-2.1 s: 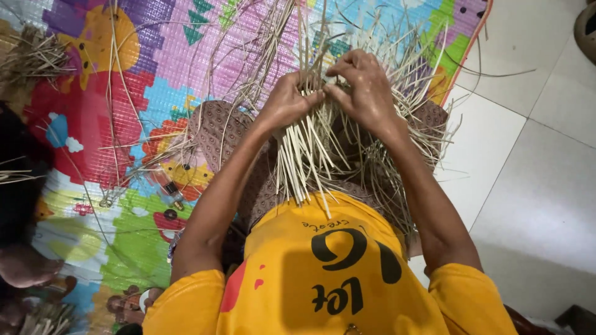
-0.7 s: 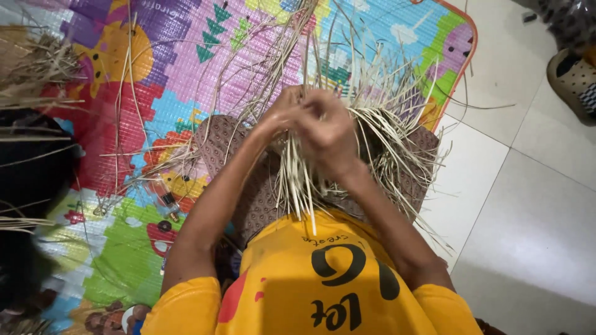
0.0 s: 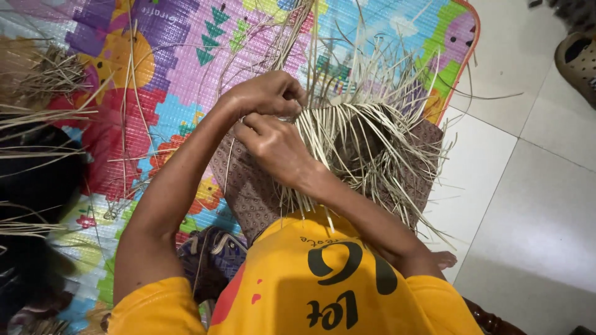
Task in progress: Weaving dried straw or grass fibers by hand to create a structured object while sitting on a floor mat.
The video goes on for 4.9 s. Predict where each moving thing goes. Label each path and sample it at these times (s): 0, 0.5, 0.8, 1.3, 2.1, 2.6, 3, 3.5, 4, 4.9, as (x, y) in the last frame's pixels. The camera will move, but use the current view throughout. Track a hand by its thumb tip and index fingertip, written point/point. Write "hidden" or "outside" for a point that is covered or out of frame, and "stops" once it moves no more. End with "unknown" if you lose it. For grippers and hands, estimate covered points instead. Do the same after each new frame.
partly woven straw basket with loose fibers: (350, 140) (341, 136) (339, 133) (336, 131) stops
left hand: (294, 114)/(297, 111) (289, 106)/(291, 106) (288, 103)/(290, 103) (292, 102)/(293, 88) (293, 102)/(291, 93) (291, 104)/(290, 87) (295, 105)/(295, 91) (297, 102)/(293, 93) (296, 102)/(293, 96) (297, 102)/(292, 90)
right hand: (245, 128)/(240, 130) (309, 106)/(310, 104) (306, 98)/(310, 99) (306, 97)/(310, 97) (298, 103)/(299, 96) (300, 116)/(298, 114) (301, 86)/(305, 82) (303, 99)/(307, 90) (300, 101)/(300, 93) (313, 78)/(312, 75)

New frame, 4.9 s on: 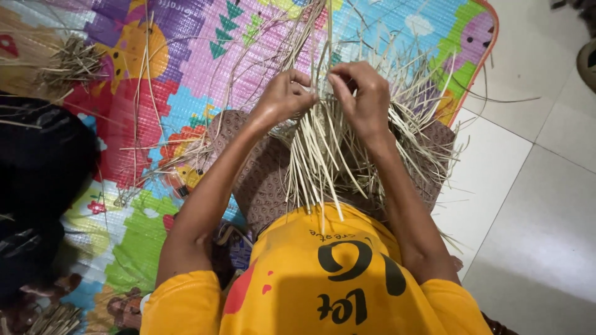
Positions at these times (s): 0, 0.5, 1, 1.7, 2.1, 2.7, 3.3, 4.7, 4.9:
left hand: (314, 100)/(309, 87) (318, 101)/(311, 97) (316, 96)/(310, 97) (315, 97)/(310, 102) (316, 99)/(310, 104) (317, 99)/(310, 107) stops
right hand: (332, 75)/(332, 72) (322, 97)/(322, 90) (321, 94)/(322, 90) (329, 112)/(331, 109) (327, 116)/(335, 107) (359, 86)/(349, 73) (327, 117)/(336, 109) (330, 101)/(331, 97) (327, 100)/(328, 95)

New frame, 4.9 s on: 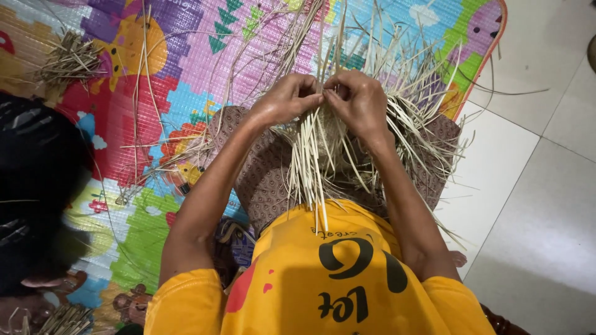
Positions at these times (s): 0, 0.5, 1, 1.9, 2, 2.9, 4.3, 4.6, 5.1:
left hand: (320, 99)/(314, 103) (319, 100)/(315, 102) (318, 100)/(314, 103) (318, 96)/(311, 94) (317, 95)/(311, 93) (321, 95)/(314, 97) (326, 93)/(316, 86) (320, 99)/(316, 91) (321, 96)/(317, 92)
right hand: (328, 93)/(329, 89) (328, 103)/(328, 95) (329, 101)/(331, 95) (330, 108)/(335, 96) (333, 107)/(338, 90) (324, 114)/(326, 109) (331, 127)/(329, 114) (328, 106)/(340, 83) (330, 110)/(329, 108)

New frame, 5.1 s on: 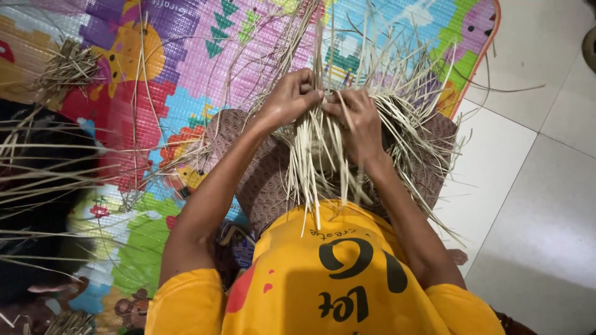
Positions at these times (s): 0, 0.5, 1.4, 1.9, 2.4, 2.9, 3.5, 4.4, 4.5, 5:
left hand: (317, 98)/(313, 94) (327, 99)/(325, 99) (324, 98)/(320, 95) (325, 98)/(323, 95) (329, 93)/(323, 89) (324, 94)/(325, 90) (327, 98)/(323, 96) (336, 96)/(330, 96) (337, 97)/(328, 98) (330, 98)/(327, 99)
right hand: (326, 112)/(325, 109) (328, 90)/(333, 89) (329, 105)/(333, 103) (330, 86)/(332, 84) (335, 90)/(335, 83) (327, 96)/(331, 90) (333, 106)/(332, 103) (339, 89)/(339, 85) (341, 83)/(342, 85) (337, 112)/(334, 108)

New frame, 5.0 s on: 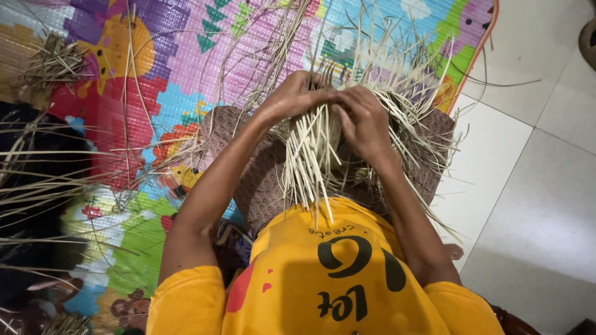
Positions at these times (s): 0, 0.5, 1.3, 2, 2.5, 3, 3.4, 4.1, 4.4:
right hand: (334, 107)/(332, 103) (336, 110)/(343, 99) (338, 85)/(339, 81) (341, 106)/(341, 100) (348, 100)/(342, 93) (344, 98)/(339, 89) (341, 93)/(335, 84) (339, 97)/(334, 90) (333, 94)/(337, 89)

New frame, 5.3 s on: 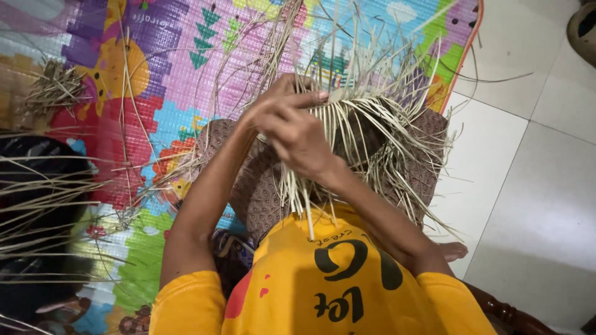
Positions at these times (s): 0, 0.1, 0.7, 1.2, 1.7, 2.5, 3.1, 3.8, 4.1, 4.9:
partly woven straw basket with loose fibers: (348, 136) (348, 137) (346, 138) (343, 138) (342, 137) (339, 135) (340, 139) (334, 138) stops
left hand: (317, 99)/(313, 100) (317, 102)/(313, 104) (271, 93)/(282, 78) (285, 105)/(283, 109) (282, 96)/(287, 98) (297, 101)/(299, 98) (289, 99)/(292, 88) (293, 101)/(291, 92) stops
right hand: (263, 122)/(257, 120) (254, 124)/(249, 124) (247, 121)/(246, 125) (248, 136)/(236, 129) (313, 99)/(311, 94) (303, 95)/(308, 93) (328, 133)/(327, 129) (308, 112)/(305, 102) (306, 115)/(307, 103) (294, 100)/(301, 95)

